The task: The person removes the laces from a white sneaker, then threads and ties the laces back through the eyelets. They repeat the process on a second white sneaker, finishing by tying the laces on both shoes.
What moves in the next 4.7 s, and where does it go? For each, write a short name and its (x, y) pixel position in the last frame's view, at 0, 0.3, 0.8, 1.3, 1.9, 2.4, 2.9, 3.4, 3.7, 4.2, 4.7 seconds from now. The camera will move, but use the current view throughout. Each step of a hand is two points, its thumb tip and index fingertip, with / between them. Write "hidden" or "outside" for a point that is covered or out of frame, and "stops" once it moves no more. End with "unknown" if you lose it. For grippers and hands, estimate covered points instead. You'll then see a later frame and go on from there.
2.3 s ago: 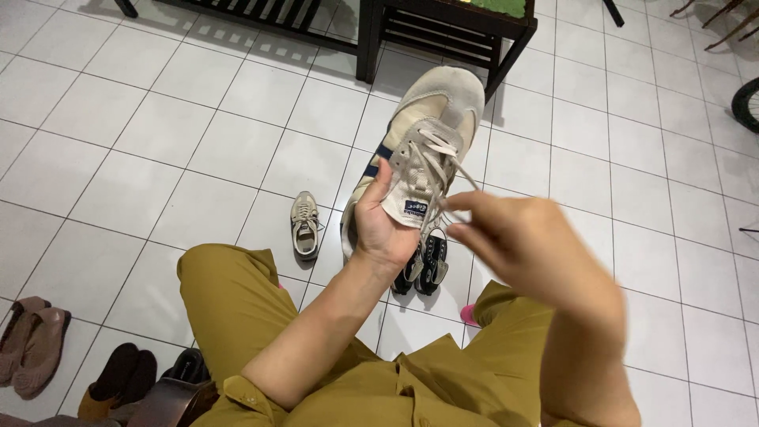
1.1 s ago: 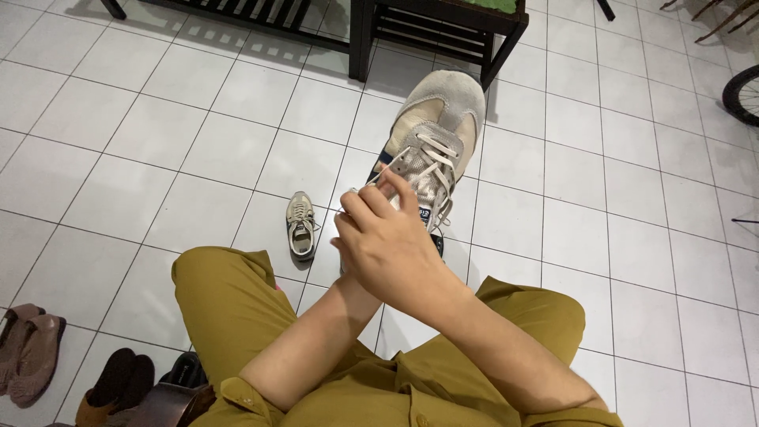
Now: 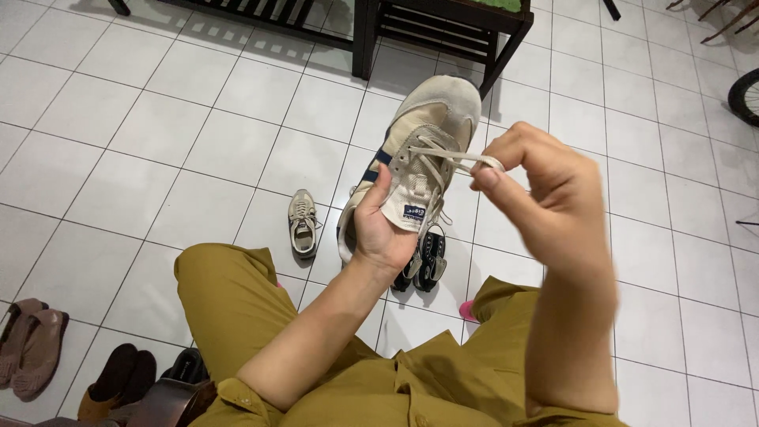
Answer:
cream sneaker with navy stripes: (413, 160) (424, 175) (434, 189) (438, 195) (442, 200) (441, 202) (434, 190) (432, 188) (422, 193) (406, 187) (410, 174)
off-white shoelace: (448, 157) (461, 154) (450, 159) (450, 156) (442, 162) (441, 163) (444, 150) (438, 157) (392, 151) (425, 170) (449, 150)
left hand: (379, 165)/(416, 154) (398, 168)/(433, 160) (411, 174)/(449, 168) (417, 175)/(452, 173) (418, 179)/(453, 179) (417, 180)/(451, 177) (411, 178)/(443, 173) (405, 176)/(435, 171) (400, 170)/(434, 166) (387, 166)/(425, 161) (384, 170)/(415, 161)
right hand: (478, 172)/(478, 182) (487, 131)/(493, 142) (446, 98)/(440, 117) (392, 111)/(387, 117) (396, 139)/(375, 132) (405, 135)/(375, 135) (420, 103)/(401, 97) (400, 132)/(387, 133) (397, 162)/(393, 158) (442, 172)/(448, 177) (524, 125)/(500, 141)

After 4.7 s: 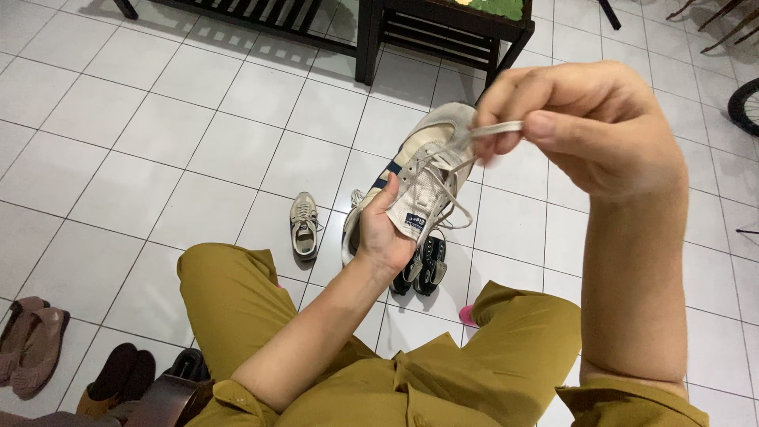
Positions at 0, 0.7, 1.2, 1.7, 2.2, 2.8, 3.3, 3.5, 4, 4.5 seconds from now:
cream sneaker with navy stripes: (415, 178) (430, 213) (421, 193) (412, 159) (419, 163) (420, 151) (423, 159) (425, 165) (427, 176) (425, 168)
off-white shoelace: (457, 154) (373, 138) (459, 181) (460, 194) (408, 226) (433, 158) (433, 167) (409, 196) (451, 199) (447, 169)
left hand: (389, 174)/(420, 166) (414, 188)/(440, 186) (400, 178)/(431, 170) (377, 163)/(407, 153) (384, 165)/(416, 154) (383, 173)/(425, 175) (387, 179)/(426, 182) (391, 172)/(429, 177) (397, 175)/(429, 166) (393, 173)/(427, 164)
right hand: (530, 131)/(506, 147) (406, 170)/(394, 170) (511, 148)/(522, 180) (480, 298)/(477, 292) outside/(383, 418) (402, 193)/(423, 196) (408, 198)/(416, 211) (395, 252)/(412, 262) (435, 338)/(444, 335) (451, 180)/(464, 179)

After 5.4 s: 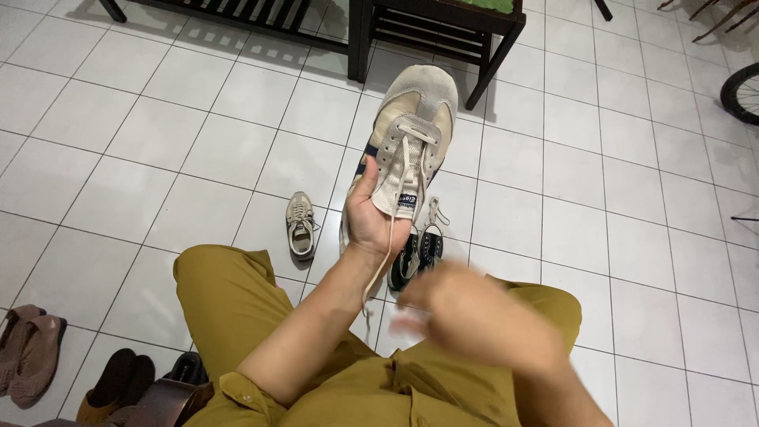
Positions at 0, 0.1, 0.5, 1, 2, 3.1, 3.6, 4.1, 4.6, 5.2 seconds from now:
cream sneaker with navy stripes: (406, 145) (409, 147) (414, 155) (413, 158) (399, 169) (385, 209) (365, 212) (353, 208) (335, 255) (336, 251)
off-white shoelace: (401, 190) (404, 184) (419, 171) (419, 171) (428, 173) (545, 108) (574, 167) (602, 224) (457, 303) (432, 330)
left hand: (366, 158)/(396, 145) (368, 158)/(400, 147) (377, 163)/(412, 151) (377, 165)/(412, 155) (388, 168)/(423, 160) (371, 205)/(391, 200) (351, 213)/(368, 208) (331, 208)/(348, 199) (323, 260)/(337, 252) (319, 258)/(333, 251)
right hand: (392, 328)/(406, 317) (424, 237)/(437, 235) (466, 145)/(450, 143) (457, 146)/(440, 148) (445, 148)/(451, 148) (625, 36)/(641, 36) unknown

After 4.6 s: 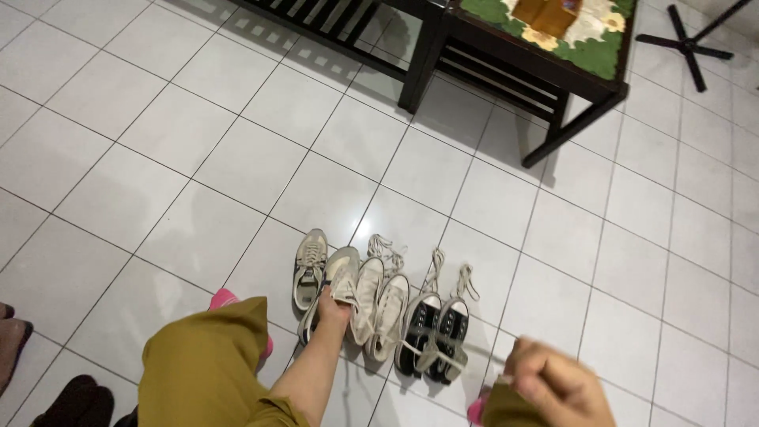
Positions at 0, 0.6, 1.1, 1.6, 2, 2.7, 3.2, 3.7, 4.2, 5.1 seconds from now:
cream sneaker with navy stripes: (338, 282) (339, 282) (346, 285) (363, 306) stops
off-white shoelace: (474, 353) (446, 368) (426, 378) (447, 240) (483, 179) (471, 180) (412, 165) (394, 168) (394, 151) (318, 161)
left hand: (325, 277)/(339, 268) (321, 277)/(335, 268) (342, 283)/(347, 290) (438, 262)/(439, 268) (401, 192)/(395, 202) (385, 155)/(381, 175) (412, 163)/(415, 174) (367, 220)/(371, 224) (407, 207)/(400, 210) (327, 209)/(327, 208)

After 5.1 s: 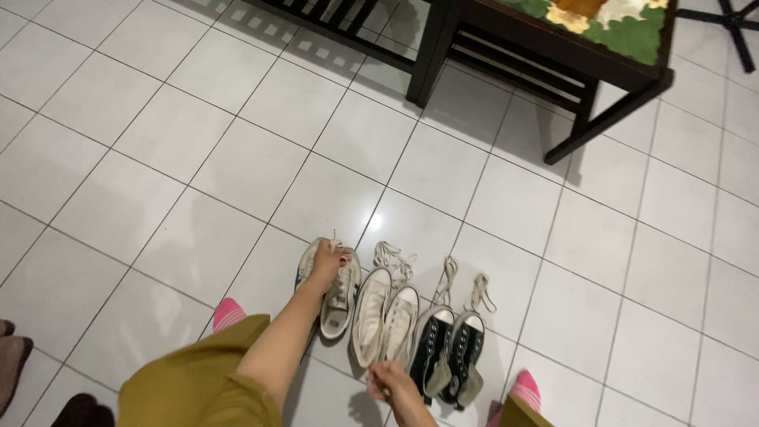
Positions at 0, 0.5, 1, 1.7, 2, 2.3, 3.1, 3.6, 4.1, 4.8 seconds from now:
off-white shoelace: (336, 246) outside stops
cream sneaker with navy stripes: (306, 267) (306, 267) (311, 304) outside hidden hidden outside outside outside outside
left hand: (341, 240)/(341, 238) (347, 247)/(323, 229) (319, 289)/(317, 301) (341, 276)/(358, 260) (385, 297)/(405, 284) (425, 320)/(436, 317) (456, 327)/(487, 325) (478, 337)/(488, 345) (505, 337)/(482, 357) (519, 353)/(509, 341)
right hand: (376, 360)/(369, 369) (359, 399)/(354, 403) (379, 406)/(371, 403) (425, 385)/(418, 383) (428, 339)/(434, 317) (446, 341)/(451, 336) (501, 385)/(519, 381) (511, 347)/(523, 352) (518, 334)/(518, 344) (525, 337)/(519, 341)

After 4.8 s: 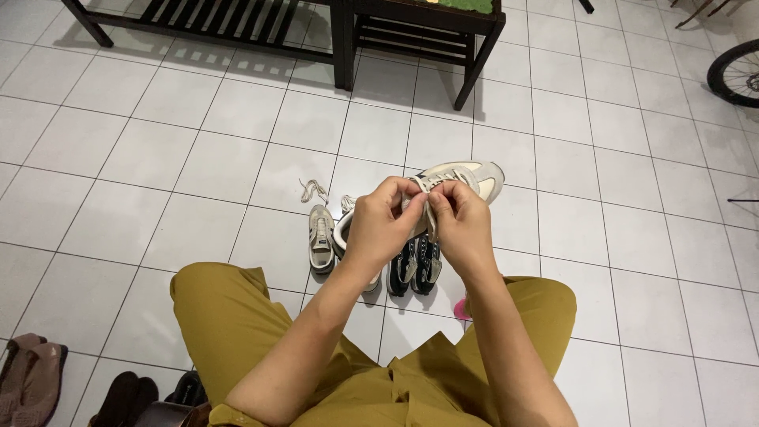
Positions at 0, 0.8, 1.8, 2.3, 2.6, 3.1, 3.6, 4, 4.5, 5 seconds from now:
cream sneaker with navy stripes: (427, 199) (422, 215) (416, 231) (413, 224) (397, 223) (409, 226) (390, 222) (415, 234) (425, 253) (410, 237)
left hand: (423, 197)/(418, 195) (417, 203)/(416, 199) (414, 205)/(412, 204) (412, 202)/(410, 199) (410, 203)/(405, 196) (413, 198)/(410, 196) (408, 200)/(404, 195) (414, 204)/(409, 200) (414, 205)/(409, 202) (408, 191)/(396, 186)
right hand: (434, 195)/(430, 201) (429, 203)/(428, 196) (436, 207)/(427, 201) (433, 198)/(423, 193) (421, 208)/(422, 198) (421, 206)/(423, 204) (423, 208)/(427, 201) (426, 207)/(425, 207) (423, 206)/(417, 203) (416, 195)/(415, 192)

